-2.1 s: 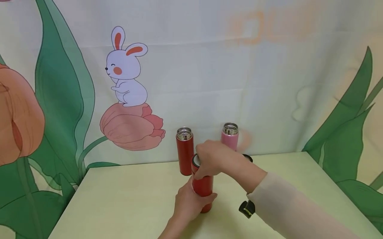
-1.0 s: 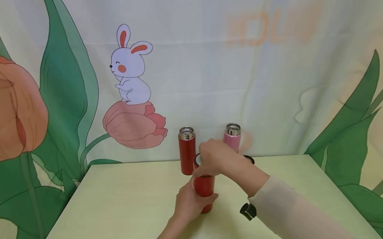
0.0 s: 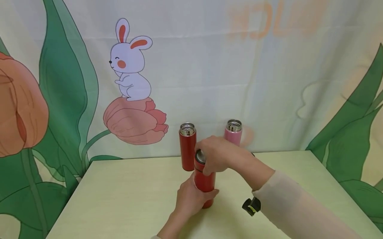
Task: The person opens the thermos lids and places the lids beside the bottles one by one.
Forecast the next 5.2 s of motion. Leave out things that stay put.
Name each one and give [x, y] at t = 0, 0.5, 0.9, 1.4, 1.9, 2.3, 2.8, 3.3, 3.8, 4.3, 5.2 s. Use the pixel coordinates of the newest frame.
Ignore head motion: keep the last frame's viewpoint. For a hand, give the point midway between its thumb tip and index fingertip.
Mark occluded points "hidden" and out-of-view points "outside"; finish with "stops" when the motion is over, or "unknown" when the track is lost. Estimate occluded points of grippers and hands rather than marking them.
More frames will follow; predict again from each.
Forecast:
red thermos lid with metal top: [200, 160] [201, 160] [202, 159] [202, 155] [206, 151] [211, 150] [217, 148] [223, 152] [226, 160] [226, 169] [229, 178]
right hand: [196, 159] [197, 158] [196, 157] [196, 155] [198, 152] [200, 151] [206, 149] [211, 152] [214, 158] [215, 163] [217, 170]

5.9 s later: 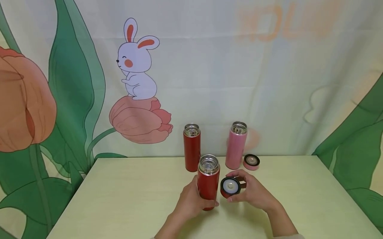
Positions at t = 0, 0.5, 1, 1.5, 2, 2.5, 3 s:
red thermos bottle: [208, 185] [208, 185] [208, 184] [205, 181] [198, 179] [193, 175] hidden
red thermos lid with metal top: [230, 188] [231, 193] [229, 194] [228, 193] [225, 192] [217, 190] hidden
left hand: [206, 181] [205, 185] [205, 184] [203, 181] [197, 178] [192, 176] unknown
right hand: [220, 180] [220, 185] [219, 187] [218, 186] [215, 185] [208, 183] unknown

